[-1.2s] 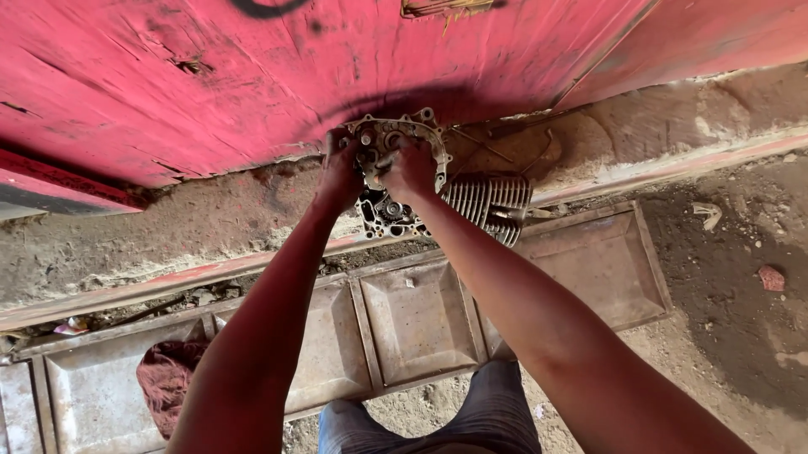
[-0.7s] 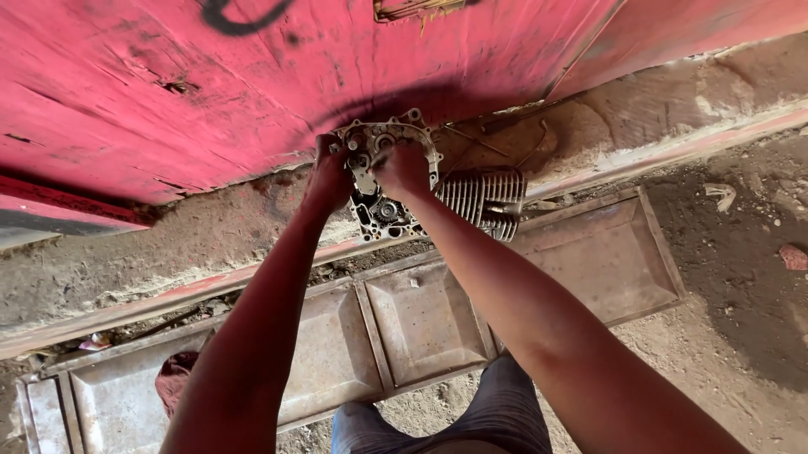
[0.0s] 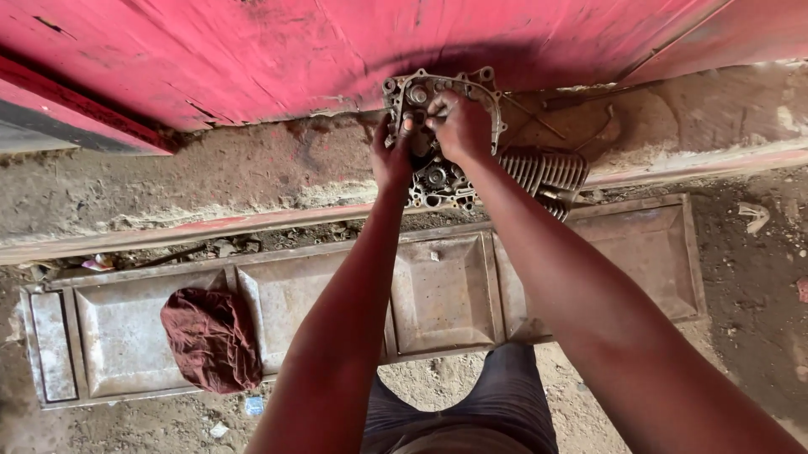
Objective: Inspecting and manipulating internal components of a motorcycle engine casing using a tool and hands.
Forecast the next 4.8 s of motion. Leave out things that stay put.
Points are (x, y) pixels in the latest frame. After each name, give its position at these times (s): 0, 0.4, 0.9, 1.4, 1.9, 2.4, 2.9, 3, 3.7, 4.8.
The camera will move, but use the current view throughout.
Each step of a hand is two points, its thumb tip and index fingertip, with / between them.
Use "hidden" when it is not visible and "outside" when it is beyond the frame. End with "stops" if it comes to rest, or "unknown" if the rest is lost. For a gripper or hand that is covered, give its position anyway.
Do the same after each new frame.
small metal tool: (428, 122) (428, 125) (427, 132) (504, 137) (452, 123) (457, 133) stops
left hand: (409, 119)/(386, 116) (409, 112)/(394, 115) (411, 109)/(389, 115) (427, 134)/(386, 121) (427, 147)/(388, 127) (424, 147)/(390, 126) (430, 140)/(394, 130) (432, 139)/(392, 129) (423, 140)/(393, 126) (423, 144)/(394, 128)
right hand: (426, 123)/(429, 113) (424, 128)/(430, 117) (425, 139)/(428, 118) (505, 133)/(506, 119) (457, 130)/(452, 123) (463, 139)/(459, 133) (460, 135)/(461, 130) (458, 136)/(457, 129) (455, 133)/(454, 126) (460, 139)/(459, 130)

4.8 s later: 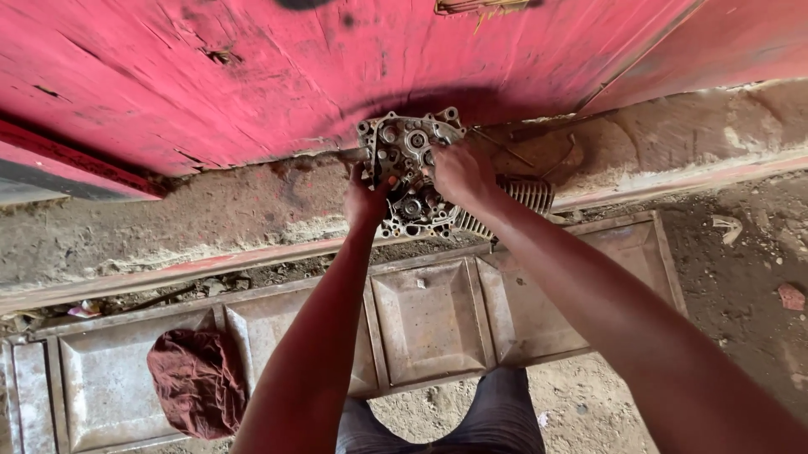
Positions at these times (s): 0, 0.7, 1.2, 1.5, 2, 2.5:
right hand: (435, 171)/(433, 162) (420, 162)/(422, 163) (426, 164)/(421, 163) (428, 168)/(424, 164) (435, 167)/(437, 174) (437, 155)/(430, 139)

